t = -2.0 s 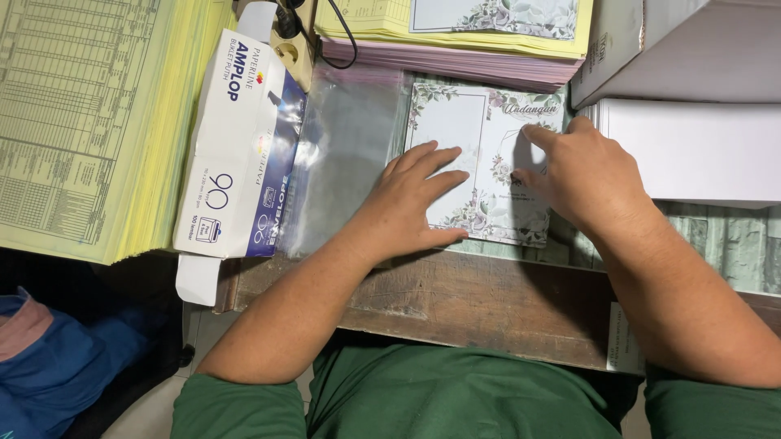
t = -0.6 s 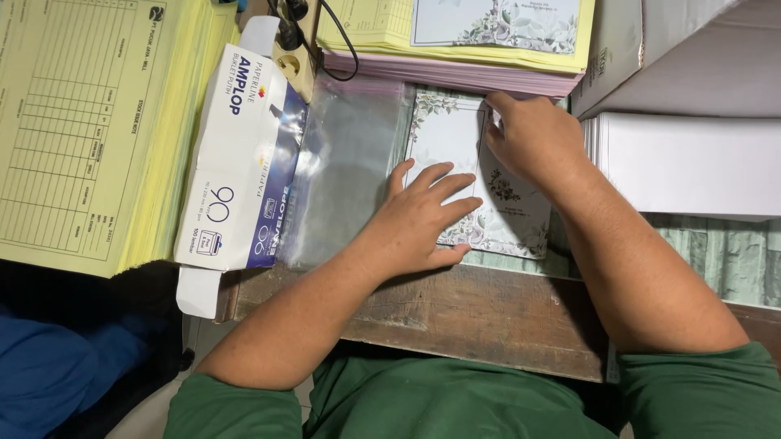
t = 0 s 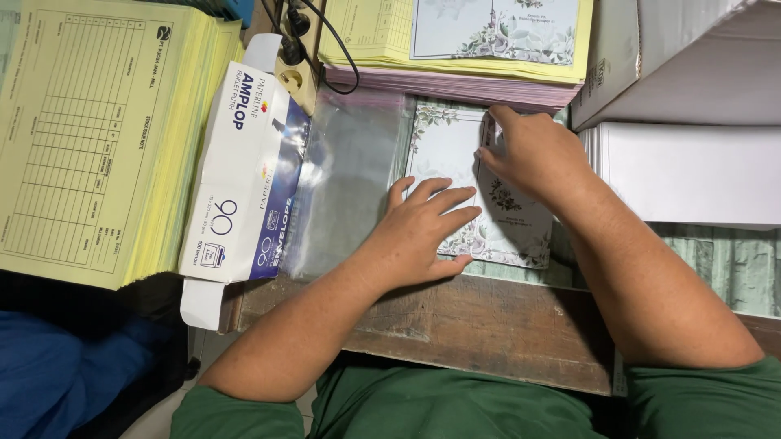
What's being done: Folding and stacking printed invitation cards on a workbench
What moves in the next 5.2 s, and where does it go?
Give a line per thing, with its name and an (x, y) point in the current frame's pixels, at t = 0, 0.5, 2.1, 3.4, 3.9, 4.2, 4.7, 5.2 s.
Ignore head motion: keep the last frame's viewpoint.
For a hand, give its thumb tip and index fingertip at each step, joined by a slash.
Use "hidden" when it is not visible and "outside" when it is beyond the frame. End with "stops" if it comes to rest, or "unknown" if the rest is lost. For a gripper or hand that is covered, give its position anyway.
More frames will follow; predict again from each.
floral invitation card: (478, 180) (479, 182) (579, 45) (487, 10) (502, 28) stops
left hand: (464, 260)/(475, 217) (463, 260)/(474, 217) (449, 224)/(429, 192) (463, 236)/(470, 206) (462, 269)/(474, 223) (475, 265)/(475, 224) (480, 258)/(477, 232) (485, 261)/(490, 213)
right hand: (488, 150)/(495, 118) (475, 165)/(494, 117) (704, 36)/outside (531, 68)/(490, 37) (559, 261)/(529, 218) outside outside outside

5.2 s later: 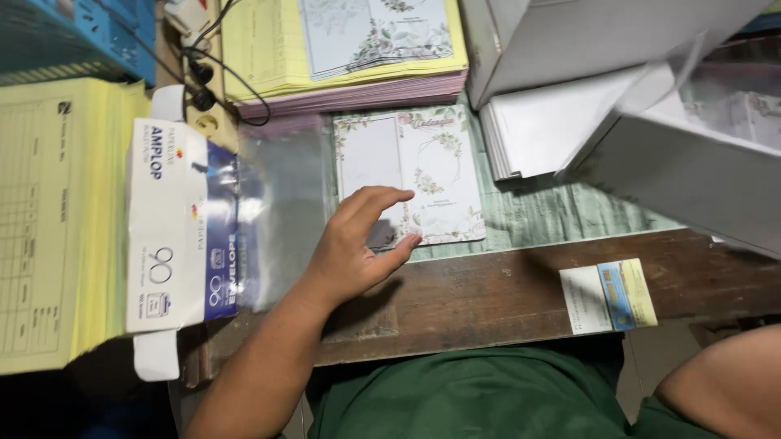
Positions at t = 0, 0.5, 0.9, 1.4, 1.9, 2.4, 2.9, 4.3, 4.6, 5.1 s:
floral invitation card: (689, 177) (513, 171) (500, 184) (495, 182) (467, 193) (460, 190) (254, 124) (240, 127) (232, 135) (249, 135)
clear plastic sleeve: (677, 171) (487, 175) (472, 188) (467, 185) (462, 193) (461, 188) (488, 147) (289, 230) (280, 233) (280, 234)
left hand: (418, 239)/(410, 195) (364, 182)/(355, 150) (366, 194)/(342, 188) (377, 199)/(354, 193) (387, 200)/(390, 192) (375, 192)/(374, 193) (174, 198)/(175, 165) (149, 246)/(102, 241) (138, 259)/(86, 255) (149, 251)/(105, 249)
right hand: (744, 225)/(754, 166) (576, 120)/(589, 78) (560, 134)/(572, 93) (557, 137)/(573, 95) (544, 149)/(555, 102) (549, 146)/(559, 103) (564, 141)/(573, 108) (318, 288)/(318, 280) (297, 296)/(305, 289) (292, 311)/(282, 287)

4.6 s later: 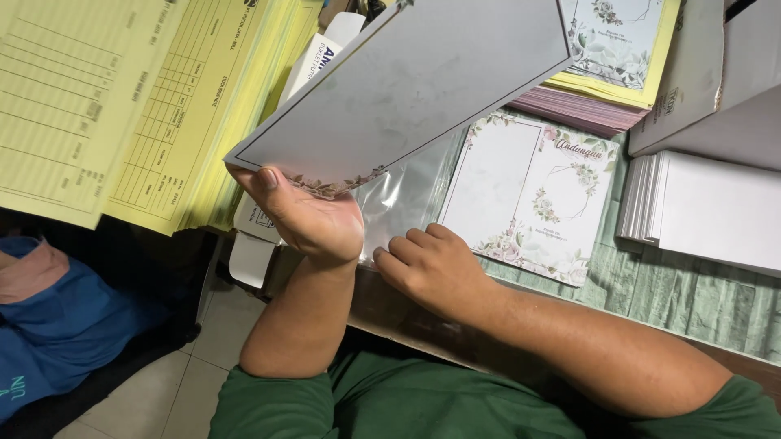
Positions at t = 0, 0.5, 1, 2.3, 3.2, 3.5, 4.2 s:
floral invitation card: (409, 91) (423, 96) (475, 169) (552, 180) (536, 178) (550, 161) (519, 162)
clear plastic sleeve: (403, 201) (403, 201) (404, 166) stops
left hand: (272, 171)/(228, 148) (283, 168)/(243, 148) (411, 141)/(423, 138) (451, 170)/(467, 182) (475, 309)/(505, 185) (468, 229)/(508, 179) (493, 201)/(491, 138)
right hand: (381, 263)/(389, 259) (370, 274)/(370, 248) (489, 248)/(501, 126) (655, 197)/(616, 200) (572, 298)/(529, 236) (581, 211)/(576, 170) (536, 250)/(534, 177)

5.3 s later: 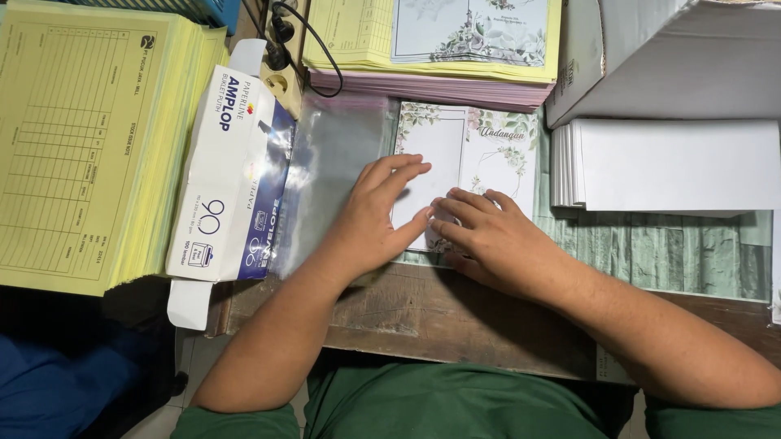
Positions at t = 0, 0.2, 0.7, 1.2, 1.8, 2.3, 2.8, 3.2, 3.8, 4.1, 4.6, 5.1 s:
left hand: (429, 214)/(430, 169) (435, 240)/(444, 190) (431, 255)/(445, 202) (430, 257)/(442, 197) (446, 259)/(466, 207) (453, 261)/(467, 211) (452, 256)/(469, 223) (453, 258)/(465, 216) (455, 260)/(467, 213) (460, 259)/(469, 218) (472, 267)/(483, 215) (468, 275)/(481, 213)
right hand: (450, 258)/(434, 231) (450, 261)/(434, 228) (450, 253)/(443, 218) (474, 197)/(466, 175) (459, 146)/(461, 106) (449, 139)/(468, 119) (455, 143)/(469, 109) (462, 168)/(469, 134) (461, 174)/(464, 135) (457, 170)/(468, 145) (764, 182)/(756, 178) outside

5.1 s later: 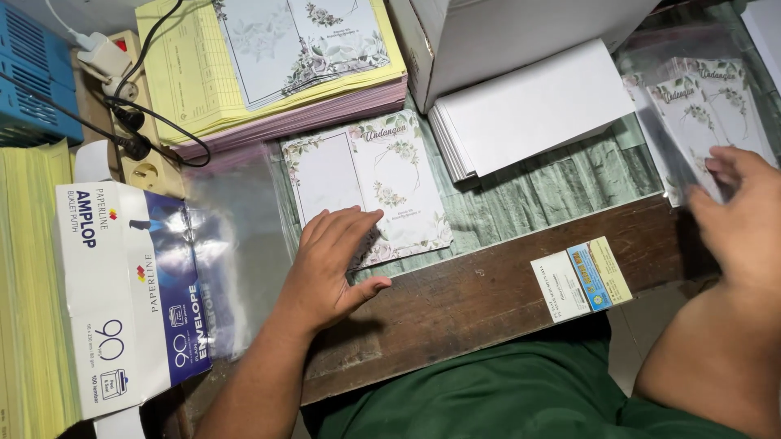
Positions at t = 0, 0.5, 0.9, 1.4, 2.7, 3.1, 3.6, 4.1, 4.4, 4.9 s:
floral invitation card: (696, 132) (541, 224) (465, 220) (456, 229) (165, 188) (185, 175) (188, 176) (189, 185) (186, 185) (184, 190)
clear plastic sleeve: (694, 128) (520, 229) (436, 226) (424, 236) (354, 172) (263, 235) (227, 292) (229, 281) (232, 275) (158, 288)
left hand: (388, 282)/(380, 217) (375, 303)/(331, 189) (327, 223)/(331, 194) (344, 243)/(297, 248) (109, 291)/(74, 276) (108, 302)/(91, 301) (121, 294)/(68, 281) (126, 296)/(76, 278) (129, 289)/(85, 268) (133, 275)/(136, 243)
right hand: (693, 189)/(711, 148) (603, 190)/(590, 133) (510, 192)/(481, 153) (502, 199)/(471, 158) (472, 199)/(456, 156) (323, 275)/(248, 262) (279, 370)/(234, 311) (282, 370)/(274, 304) (271, 358)/(253, 297) (279, 357)/(266, 335)

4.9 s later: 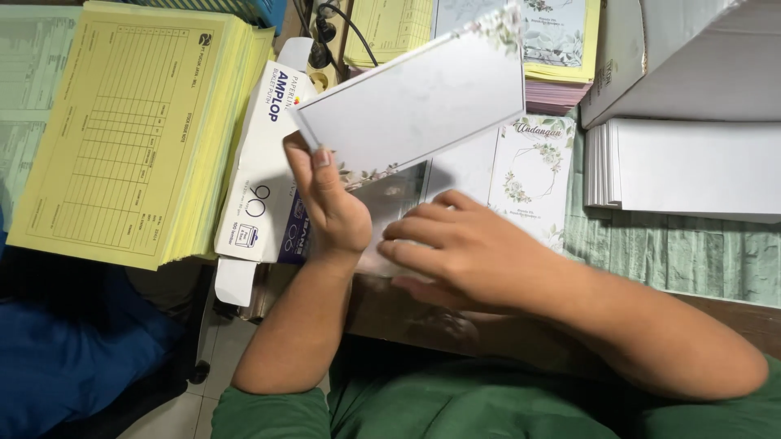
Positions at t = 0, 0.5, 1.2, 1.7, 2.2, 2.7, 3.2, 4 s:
floral invitation card: (415, 100) (481, 175) (496, 162) (472, 191) (517, 245) (497, 179) stops
left hand: (324, 155)/(331, 131) (482, 240)/(450, 148) (464, 179)/(470, 144) (399, 180)/(480, 171) (473, 243)/(490, 209) (451, 193)/(435, 144) (453, 205)/(437, 184) (467, 214)/(445, 191)
right hand: (394, 279)/(392, 256) (475, 262)/(490, 132) (622, 163)/(509, 174) (474, 238)/(476, 174) (531, 201)/(536, 139) (579, 145)/(575, 102) (576, 138)/(569, 117) (569, 142)/(563, 121)

